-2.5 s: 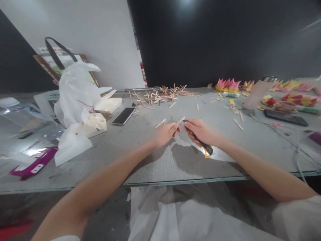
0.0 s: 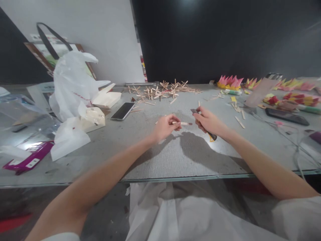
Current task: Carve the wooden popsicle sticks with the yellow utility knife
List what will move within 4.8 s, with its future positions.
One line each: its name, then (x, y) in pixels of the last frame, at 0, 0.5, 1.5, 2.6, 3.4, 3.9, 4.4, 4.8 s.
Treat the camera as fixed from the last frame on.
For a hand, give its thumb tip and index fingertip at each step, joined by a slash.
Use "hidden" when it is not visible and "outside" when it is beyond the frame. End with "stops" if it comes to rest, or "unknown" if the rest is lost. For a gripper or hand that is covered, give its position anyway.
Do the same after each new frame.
yellow and black utility knife: (205, 125) (191, 126) (186, 129) (182, 132) stops
wooden popsicle stick: (182, 123) (182, 133) (181, 134) stops
left hand: (182, 123)/(179, 124) (178, 135)/(178, 136) stops
right hand: (192, 114)/(196, 116) (189, 128)/(192, 129) (189, 132)/(189, 133) (191, 131)/(190, 136) stops

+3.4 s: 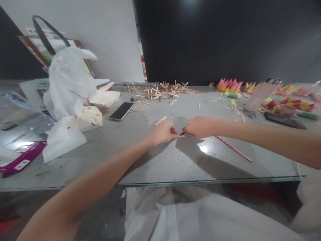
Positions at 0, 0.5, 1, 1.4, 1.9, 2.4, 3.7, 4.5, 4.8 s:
yellow and black utility knife: (185, 132) (185, 133) (182, 135) (183, 133) (185, 127) (188, 133) (182, 135) (195, 116) (198, 132)
wooden popsicle stick: (181, 137) (181, 137) (180, 137) (180, 137) (181, 136) (181, 136) (180, 136) (178, 130) (176, 119)
left hand: (178, 138)/(177, 138) (178, 137)/(177, 138) (179, 138)/(177, 138) (179, 138)/(178, 139) (179, 138)/(177, 138) (179, 138)/(178, 138) (179, 138)/(177, 138) (169, 134)/(173, 133) (170, 126)/(172, 125)
right hand: (191, 133)/(189, 136) (193, 133)/(189, 136) (190, 135)/(190, 139) (192, 133)/(190, 137) (186, 130)/(189, 131) (189, 135)/(191, 136) (190, 137)/(189, 140) (193, 116)/(195, 121) (190, 120)/(192, 128)

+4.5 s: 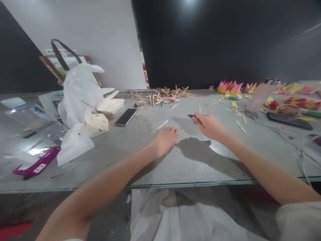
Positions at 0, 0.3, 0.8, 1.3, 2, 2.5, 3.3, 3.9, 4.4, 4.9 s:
yellow and black utility knife: (196, 119) (199, 135) (194, 140) (195, 141) (196, 142) (198, 141) (200, 139) (200, 140) (199, 133) (199, 117)
wooden popsicle stick: (180, 133) (178, 122) (179, 115) (181, 117) (182, 118) (183, 117) (183, 118) (183, 116) (182, 117) (186, 121)
left hand: (171, 137)/(175, 136) (172, 129)/(174, 129) (180, 124)/(179, 121) (183, 128)/(181, 123) (181, 125)/(181, 130) (183, 122)/(181, 130) (184, 121)/(182, 129) (184, 121)/(182, 128) (183, 121)/(182, 129) (184, 126)/(185, 132)
right hand: (193, 119)/(196, 124) (190, 123)/(193, 131) (185, 129)/(191, 137) (185, 128)/(191, 137) (184, 126)/(186, 136) (184, 125)/(188, 134) (187, 124)/(189, 133) (187, 123)/(188, 132) (193, 117)/(190, 125) (186, 123)/(189, 113)

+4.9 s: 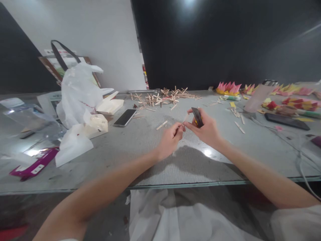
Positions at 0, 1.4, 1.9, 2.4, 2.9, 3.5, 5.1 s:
yellow and black utility knife: (198, 118) (192, 125) (190, 126) (199, 116) (190, 136) (187, 141) hidden
wooden popsicle stick: (185, 121) (183, 125) (182, 124) (181, 136) (186, 144) (185, 147) (178, 147)
left hand: (182, 126)/(184, 132) (183, 129)/(185, 134) (180, 126)/(182, 132) (181, 135)/(175, 138) (182, 142)/(180, 141) (181, 141)/(181, 141) (176, 148)/(175, 149)
right hand: (185, 123)/(188, 114) (185, 125)/(186, 125) (183, 127)/(186, 129) (193, 119)/(194, 119) (191, 138)/(194, 139) (190, 140)/(190, 141) unknown

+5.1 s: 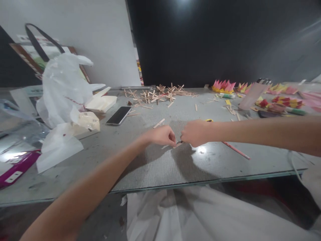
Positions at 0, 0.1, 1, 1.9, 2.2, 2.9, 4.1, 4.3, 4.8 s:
yellow and black utility knife: hidden hidden (196, 129) (191, 125) (192, 126) hidden (200, 124) stops
wooden popsicle stick: (176, 146) (171, 149) (180, 146) (183, 146) (180, 142) (182, 144) (183, 124) (184, 124) (184, 119)
left hand: (174, 147)/(173, 148) (174, 148)/(172, 150) (171, 138)/(174, 139) (164, 139)/(174, 141) (164, 142)/(174, 145) (173, 138)/(178, 136) (186, 127)/(184, 129) stops

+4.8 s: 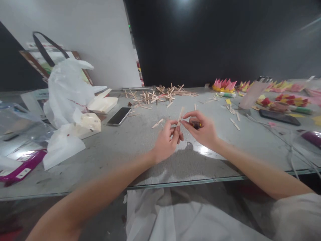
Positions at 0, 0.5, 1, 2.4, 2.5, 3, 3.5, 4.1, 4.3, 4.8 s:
yellow and black utility knife: (196, 124) (191, 123) (190, 128) (191, 140) (191, 141) (190, 139) (193, 139) (191, 141) stops
left hand: (181, 127)/(180, 127) (181, 129)/(181, 127) (180, 125)/(177, 126) (176, 128)/(177, 120) (176, 127)/(177, 120) (176, 122)/(177, 122) (176, 122)/(177, 129) (175, 126)/(176, 129) stops
right hand: (182, 122)/(183, 120) (182, 124)/(182, 121) (179, 126)/(181, 124) (180, 127)/(185, 134) (180, 128)/(184, 134) (180, 126)/(183, 133) (181, 125)/(182, 132) (180, 127)/(181, 133) stops

